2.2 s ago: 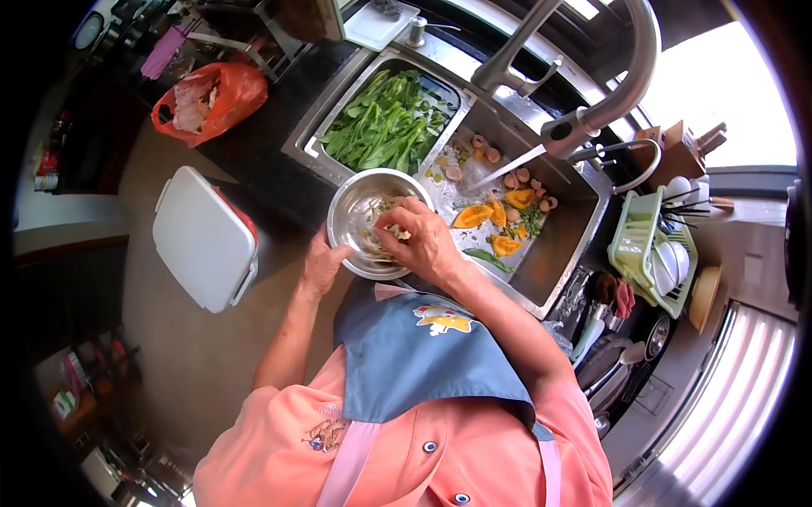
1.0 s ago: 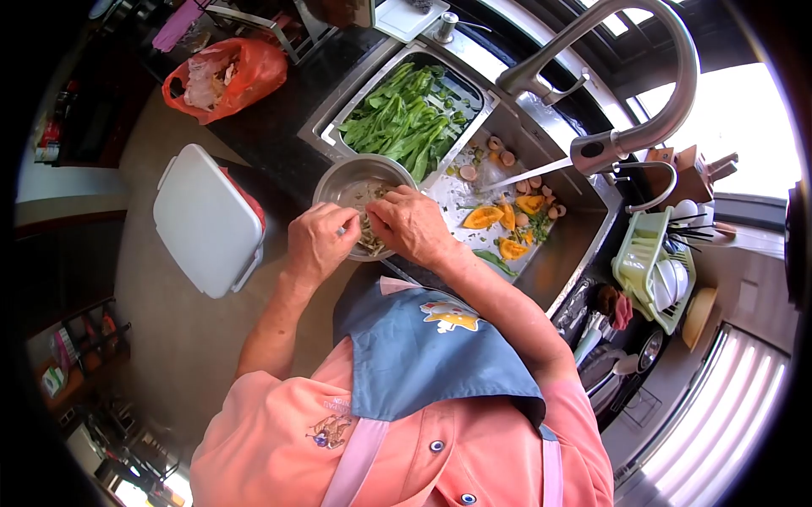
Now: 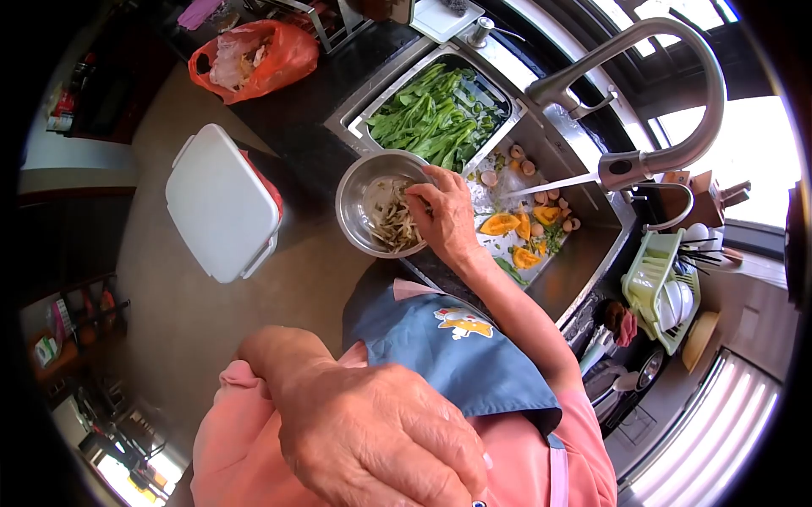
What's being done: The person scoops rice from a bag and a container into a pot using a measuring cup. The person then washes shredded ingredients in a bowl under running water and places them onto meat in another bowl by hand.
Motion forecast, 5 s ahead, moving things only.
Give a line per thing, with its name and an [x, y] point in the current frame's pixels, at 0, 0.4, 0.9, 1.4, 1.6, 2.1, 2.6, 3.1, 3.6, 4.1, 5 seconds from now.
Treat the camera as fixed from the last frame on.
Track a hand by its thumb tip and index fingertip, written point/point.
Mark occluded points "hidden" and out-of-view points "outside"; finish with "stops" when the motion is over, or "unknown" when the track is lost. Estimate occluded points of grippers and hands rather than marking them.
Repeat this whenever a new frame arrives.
steel rinsing bowl: [388, 203] [388, 203] [388, 203] [394, 213] [422, 203] [475, 200] [455, 199] [553, 187] [554, 190] stops
pale shredded strips: [397, 221] [397, 221] [397, 221] [404, 223] [434, 219] [485, 216] [459, 210] [544, 200] [535, 188] [533, 182] [529, 184]
left hand: outside [456, 436]/[469, 445] [336, 209]/[329, 205] [359, 237]/[358, 215] [386, 238]/[393, 221] [434, 240]/[441, 213] [425, 231]/[425, 203] [536, 202]/[536, 180] [535, 197]/[538, 188] [525, 194]/[528, 187] [523, 197]/[528, 189]
right hand: [416, 200]/[414, 191] [437, 195]/[439, 185] [547, 181]/[547, 186] [523, 223]/[524, 216] [523, 246]/[523, 241] [542, 242]/[539, 234] [532, 205]/[536, 192] [572, 228]/[583, 212] [548, 207]/[556, 190] [546, 200]/[539, 188] [544, 197]/[543, 194]

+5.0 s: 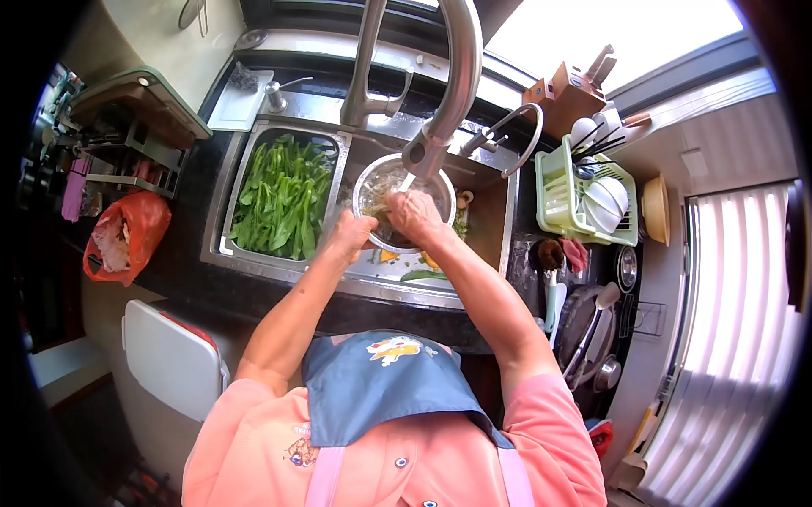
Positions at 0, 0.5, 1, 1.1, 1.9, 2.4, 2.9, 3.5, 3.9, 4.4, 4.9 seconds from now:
steel rinsing bowl: [403, 203] [400, 207] [391, 209] [388, 209] [387, 211] [389, 212] [388, 219] [382, 219] [365, 231] [347, 237] [352, 238]
pale shredded strips: [382, 204] [382, 216] [378, 218] [377, 217] [374, 220] [375, 221] [377, 228] [376, 228] [366, 237] [345, 245] [339, 246]
left hand: [375, 223]/[379, 211] [372, 227]/[374, 211] [365, 229]/[368, 213] [362, 231]/[364, 214] [363, 234]/[362, 212] [361, 236]/[364, 213] [362, 242]/[364, 222] [359, 243]/[362, 221] [339, 256]/[341, 235] [326, 266]/[325, 244] [329, 268]/[327, 244]
right hand: [395, 209]/[393, 207] [387, 210]/[379, 205] [397, 221]/[392, 218] [391, 210]/[380, 198] [390, 217]/[373, 204] [392, 230]/[380, 206] [394, 226]/[386, 208] [384, 214]/[395, 211] [395, 172]/[386, 188] [351, 216]/[363, 219] [347, 249]/[340, 236]

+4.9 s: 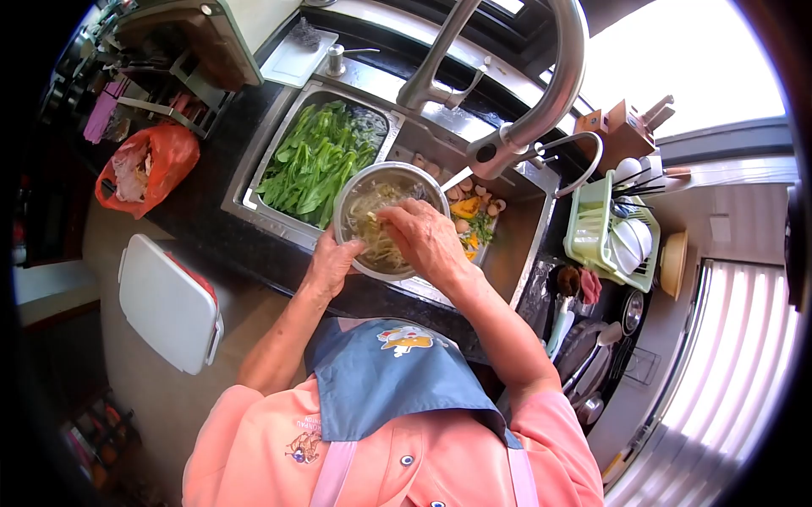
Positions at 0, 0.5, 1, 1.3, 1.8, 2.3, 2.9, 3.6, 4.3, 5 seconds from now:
steel rinsing bowl: [391, 221] [381, 214] [373, 216] [385, 214] [413, 227] [415, 227] [427, 232] [424, 236] [434, 242] [438, 238]
pale shredded strips: [378, 226] [380, 217] [370, 216] [382, 216] [407, 228] [412, 228] [421, 230] [420, 233] hidden hidden
left hand: [361, 246]/[363, 221] [352, 245]/[353, 222] [343, 255]/[340, 231] [354, 254]/[349, 229] [380, 259]/[371, 223] [381, 256]/[369, 216] [399, 259]/[381, 206] [432, 276]/[385, 206] [463, 300]/[440, 233] [464, 301]/[449, 236]
right hand: [388, 232]/[384, 217] [480, 181]/[478, 188] [464, 117]/[472, 92] [464, 185]/[425, 180] [471, 204]/[454, 186] [467, 203]/[451, 187] [467, 206]/[451, 192] [447, 201]/[432, 191] [427, 207]/[411, 197] [423, 209]/[412, 202]

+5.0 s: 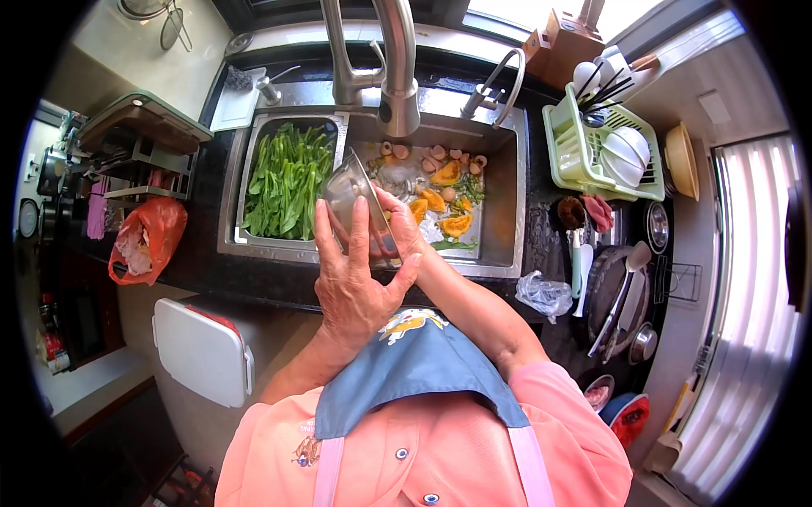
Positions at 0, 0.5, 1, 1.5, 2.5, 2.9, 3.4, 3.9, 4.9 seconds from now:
steel rinsing bowl: [357, 207] [363, 211] [365, 218] [372, 226] [514, 241] [554, 257] [559, 264] stops
pale shredded strips: hidden [368, 212] [386, 216] [384, 232] [521, 246] [551, 254] [560, 259] stops
steel bowl of chopped pork: hidden hidden hidden hidden [553, 470] [553, 470] [553, 470] [550, 469] [413, 264]
left hand: [414, 260]/[359, 200] [369, 254]/[324, 202] [352, 254]/[354, 237] [351, 262]/[352, 239] [479, 246]/[481, 234] [533, 253]/[525, 242] [544, 277]/[522, 242] [539, 302]/[534, 268] [362, 247]/[387, 235]
right hand: [373, 188]/[360, 186] [395, 184]/[383, 180] [446, 156]/[434, 154] [405, 201]/[405, 195] [556, 301]/[558, 289] [569, 399]/[577, 398] [543, 471]/[539, 472] [537, 475]/[532, 476] [583, 289]/[581, 283]

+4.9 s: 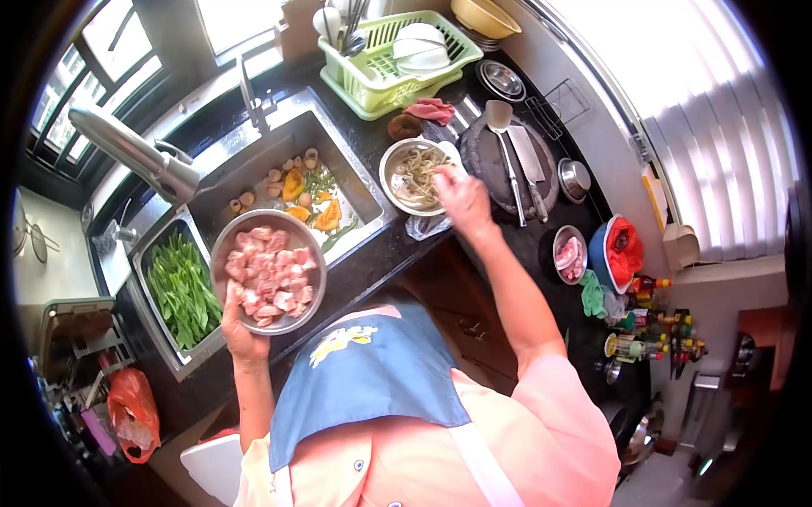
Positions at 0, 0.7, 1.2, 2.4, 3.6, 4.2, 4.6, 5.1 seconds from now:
steel rinsing bowl: [420, 176] [415, 178] [387, 182] [413, 173] stops
pale shredded strips: [421, 175] [420, 174] [386, 183] [407, 178] [407, 181] [319, 191] [299, 202] [333, 197]
steel bowl of chopped pork: [268, 271] [271, 264] [274, 259] [267, 260] [288, 237] [322, 198] [307, 205] [325, 197]
right hand: [439, 176]/[438, 174] [440, 171]/[440, 164] [404, 176]/[398, 163] [409, 168]/[403, 156] [412, 161]/[417, 166] [321, 201]/[311, 184] [296, 200]/[295, 194] [344, 167]/[343, 159]

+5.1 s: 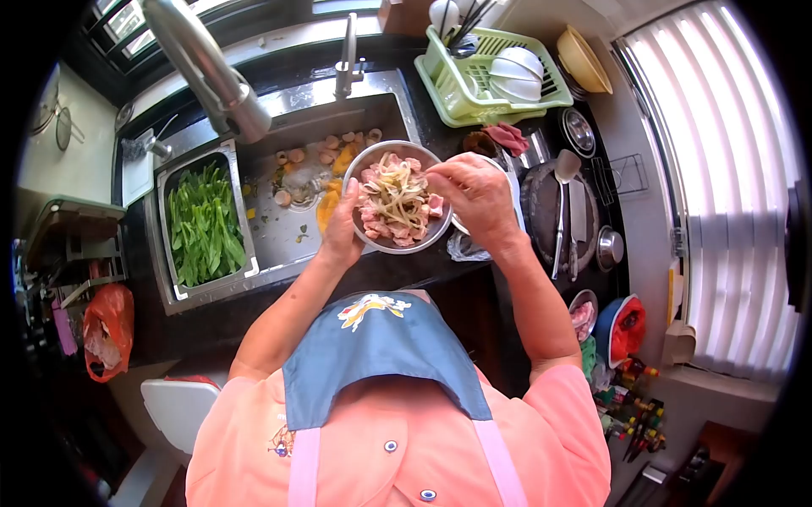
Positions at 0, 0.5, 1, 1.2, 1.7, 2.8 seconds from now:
steel rinsing bowl: [477, 194] [477, 194] [477, 194] [477, 194] [477, 194] [479, 211]
pale shredded strips: [397, 194] [443, 190] [450, 192] [449, 192] hidden [426, 199]
steel bowl of chopped pork: [397, 196] [444, 190] [451, 193] [450, 194] hidden [428, 199]
left hand: [353, 179]/[379, 175] [405, 175]/[429, 174] [416, 181]/[437, 178] [415, 184]/[437, 179] unknown
right hand: [435, 180]/[436, 171] [466, 187]/[473, 176] [463, 206]/[465, 196] [465, 211]/[459, 191] [460, 243]/[460, 223] [488, 186]/[484, 195]

